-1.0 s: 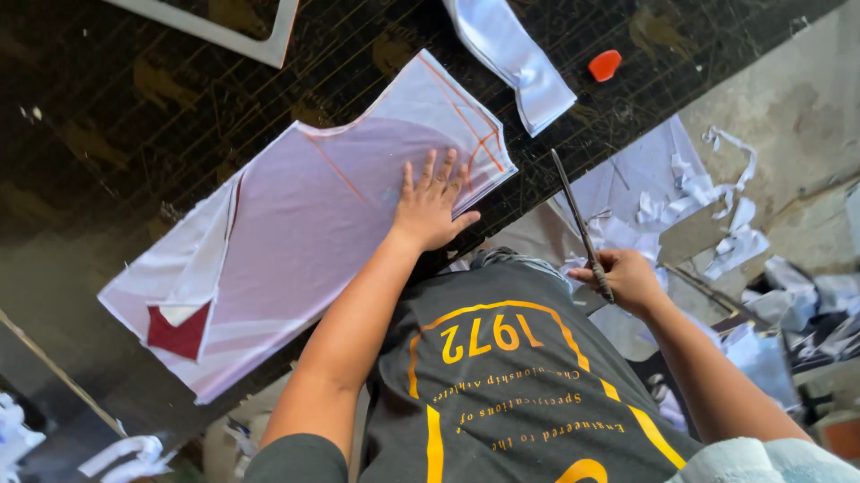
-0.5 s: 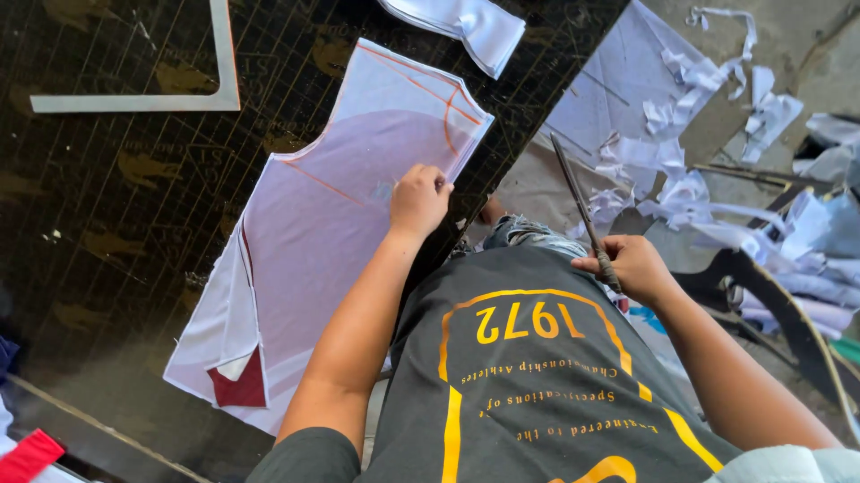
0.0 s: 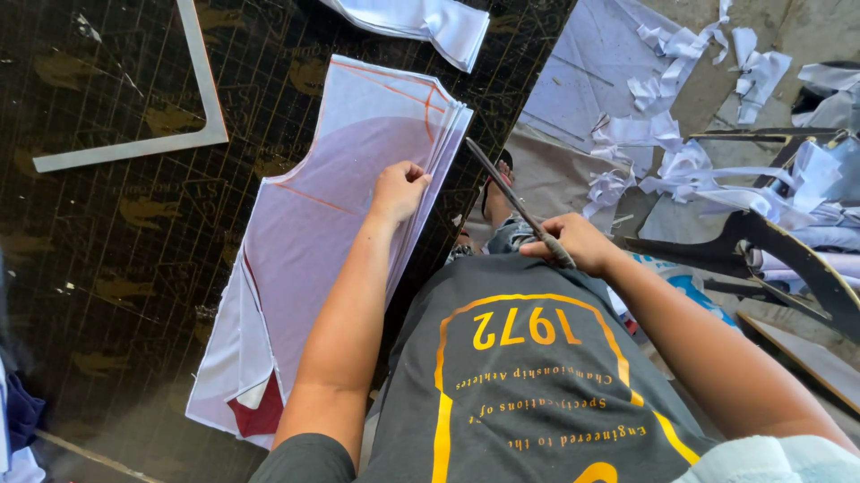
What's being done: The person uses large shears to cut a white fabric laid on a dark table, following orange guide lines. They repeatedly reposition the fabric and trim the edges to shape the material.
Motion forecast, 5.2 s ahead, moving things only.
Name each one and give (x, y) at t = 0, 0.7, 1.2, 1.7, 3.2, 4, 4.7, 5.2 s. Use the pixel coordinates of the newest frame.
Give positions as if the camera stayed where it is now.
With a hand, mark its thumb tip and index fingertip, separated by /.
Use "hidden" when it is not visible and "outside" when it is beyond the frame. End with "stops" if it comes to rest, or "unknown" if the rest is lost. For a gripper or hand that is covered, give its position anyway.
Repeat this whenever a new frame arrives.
large metal shears: (527, 217) (510, 204) (500, 191) (492, 182) (483, 180) (483, 187) (460, 169) (455, 165)
left hand: (430, 177)/(425, 178) (423, 177)/(424, 176) (432, 189)/(435, 173) (439, 195)/(438, 167) (419, 176)/(425, 159) (406, 117)/(388, 70) (410, 127)/(387, 68) (407, 131)/(387, 69)
right hand: (522, 250)/(541, 254) (516, 235)/(530, 238) (511, 224)/(525, 223) (500, 216)/(520, 210) (493, 219)/(514, 210) (491, 229)/(522, 215) (460, 215)/(491, 210) (451, 212)/(486, 210)

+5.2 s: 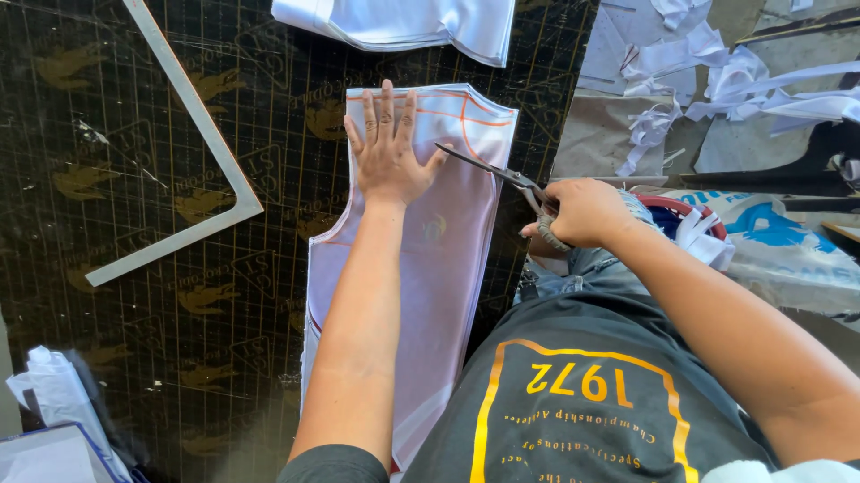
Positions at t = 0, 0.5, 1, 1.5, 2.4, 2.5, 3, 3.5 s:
large metal shears: (512, 178) (509, 185) (483, 174) (478, 183) (464, 151) (465, 150) (506, 157) (801, 278)
left hand: (445, 151)/(410, 92) (450, 149)/(409, 91) (448, 148)/(410, 95) (447, 148)/(409, 95) (446, 149)/(408, 95) (446, 149)/(407, 95) (447, 148)/(408, 94) (425, 134)/(382, 86)
right hand: (521, 232)/(559, 220) (518, 239)/(548, 237) (476, 229)/(507, 229) (456, 230)/(480, 239) (439, 197)/(467, 211) (441, 198)/(468, 210) (480, 192)/(504, 208) (764, 318)/(753, 295)

